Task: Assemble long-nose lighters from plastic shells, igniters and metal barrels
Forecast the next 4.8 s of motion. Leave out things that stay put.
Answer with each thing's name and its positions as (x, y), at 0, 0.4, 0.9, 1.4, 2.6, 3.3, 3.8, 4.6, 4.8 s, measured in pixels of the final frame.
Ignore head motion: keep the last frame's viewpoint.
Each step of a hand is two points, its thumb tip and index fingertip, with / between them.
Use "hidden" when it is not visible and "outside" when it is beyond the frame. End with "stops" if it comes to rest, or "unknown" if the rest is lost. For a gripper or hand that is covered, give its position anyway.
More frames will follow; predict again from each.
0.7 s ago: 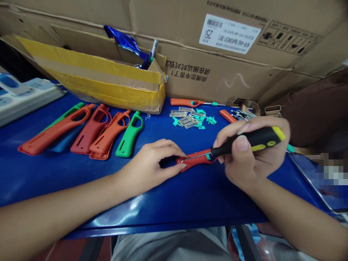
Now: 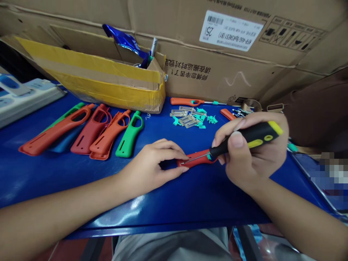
black and yellow screwdriver: (234, 143) (227, 144) (224, 143) (224, 144) (213, 138) (208, 134) (213, 139) (213, 144) (214, 147)
right hand: (230, 134)/(243, 132) (219, 139)/(232, 134) (213, 142)/(226, 135) (211, 143)/(227, 136) (201, 154)/(220, 101) (206, 147)/(216, 104) (205, 149)/(214, 108) (206, 154)/(213, 113) (204, 154)/(214, 118)

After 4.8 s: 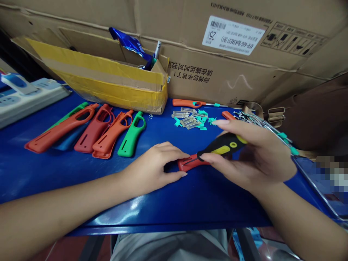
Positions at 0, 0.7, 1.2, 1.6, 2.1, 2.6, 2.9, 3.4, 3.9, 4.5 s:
black and yellow screwdriver: (215, 148) (216, 145) (210, 140) (210, 144) (214, 150) (210, 144) (212, 139) (215, 146) stops
right hand: (205, 154)/(216, 119) (209, 153)/(219, 118) (215, 147)/(215, 108) (220, 148)/(212, 117) (212, 158)/(212, 131) (218, 151)/(212, 119) (218, 145)/(216, 110) (208, 152)/(211, 124) (219, 152)/(212, 118) (207, 153)/(205, 124)

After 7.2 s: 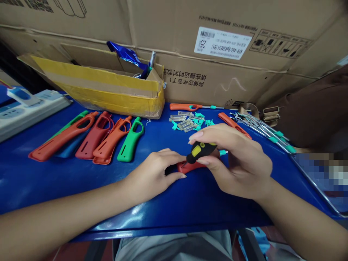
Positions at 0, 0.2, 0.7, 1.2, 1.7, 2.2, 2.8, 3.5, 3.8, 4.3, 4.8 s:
black and yellow screwdriver: (197, 151) (199, 148) (247, 109) (229, 126) (232, 127) hidden hidden (232, 132) stops
red long-nose lighter: (195, 165) (196, 164) (196, 160) (196, 159) (186, 155) (185, 152) (181, 113) (192, 109) stops
orange lighter shell half: (233, 124) (233, 124) (233, 124) (233, 124) (233, 124) (233, 124) (233, 124) (233, 124) (233, 124) (233, 124) (263, 117)
orange lighter shell half: (233, 125) (233, 125) (233, 125) (233, 125) (233, 125) (233, 125) (233, 125) (233, 125) (233, 125) (233, 125) (279, 117)
left hand: (187, 176)/(191, 165) (186, 176)/(190, 162) (176, 171)/(185, 154) (178, 169)/(187, 154) (171, 163)/(179, 147) (173, 158)/(175, 149) (173, 122)/(173, 113) (186, 117)/(186, 109) unknown
right hand: (197, 158)/(191, 143) (203, 152)/(197, 134) (243, 110)/(250, 107) (229, 130)/(228, 125) (234, 135)/(231, 130) (215, 119)/(210, 113) (189, 132)/(181, 118) (192, 142)/(184, 127) (193, 138)/(186, 125) (234, 119)/(234, 119) (235, 126)/(237, 121)

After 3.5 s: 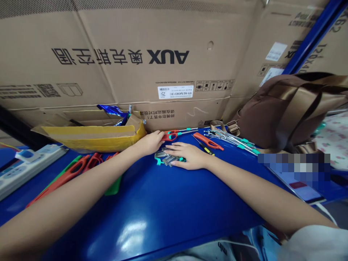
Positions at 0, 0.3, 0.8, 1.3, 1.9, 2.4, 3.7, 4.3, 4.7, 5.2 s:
orange lighter shell half: (207, 141) (207, 141) (207, 141) (205, 138) (171, 177) (168, 168) (161, 166) stops
orange lighter shell half: (207, 142) (207, 142) (207, 142) (204, 140) (171, 179) (168, 180) (174, 191) (171, 183) (171, 182) (172, 179)
metal barrel with wired igniter: hidden hidden hidden hidden hidden hidden hidden (239, 138) (219, 116) (190, 157)
right hand: (172, 165)/(163, 153) (172, 161)/(166, 150) (204, 138)/(205, 137) (209, 142)/(210, 138) (179, 187)/(179, 175) (177, 165)/(179, 172) (209, 139)/(206, 137) (235, 139)/(231, 136) (220, 124)/(220, 122) (189, 160)/(188, 159)

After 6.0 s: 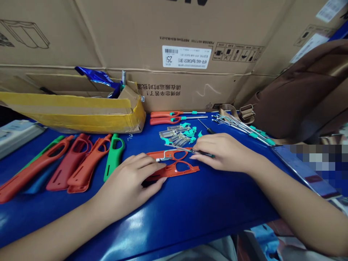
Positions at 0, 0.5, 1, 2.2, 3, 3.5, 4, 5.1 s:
metal barrel with wired igniter: (195, 152) (191, 153) (189, 154) (186, 163) (192, 164) stops
left hand: (163, 177)/(166, 169) (160, 170)/(157, 171) (160, 171)/(160, 164) (159, 168)/(161, 167) (164, 182)/(166, 164) (163, 177)/(167, 170) (163, 178)/(167, 169) (160, 172)/(163, 169)
right hand: (193, 157)/(197, 157) (192, 158)/(195, 160) (191, 159)/(195, 163) (188, 166)/(183, 171) (199, 165)/(195, 165) (199, 166)/(196, 168) (201, 167)/(196, 169) (202, 168)/(192, 168)

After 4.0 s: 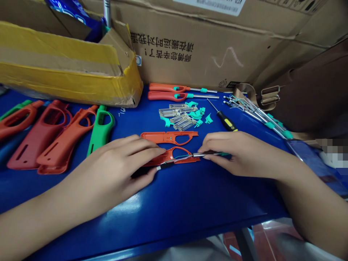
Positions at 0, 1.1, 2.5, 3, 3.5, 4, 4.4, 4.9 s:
metal barrel with wired igniter: (198, 154) (197, 154) (199, 155) (195, 156) (194, 158) (191, 158) (190, 160) (186, 158)
left hand: (161, 167)/(166, 155) (157, 160)/(161, 156) (161, 160)/(165, 155) (160, 159)/(165, 155) (163, 154)/(166, 154) stops
right hand: (208, 157)/(201, 158) (208, 158)/(196, 156) (206, 158)/(196, 153) (189, 161)/(186, 161) (190, 163)/(188, 163) (188, 159)/(190, 163) (183, 166)/(188, 164) (188, 162)/(182, 161)

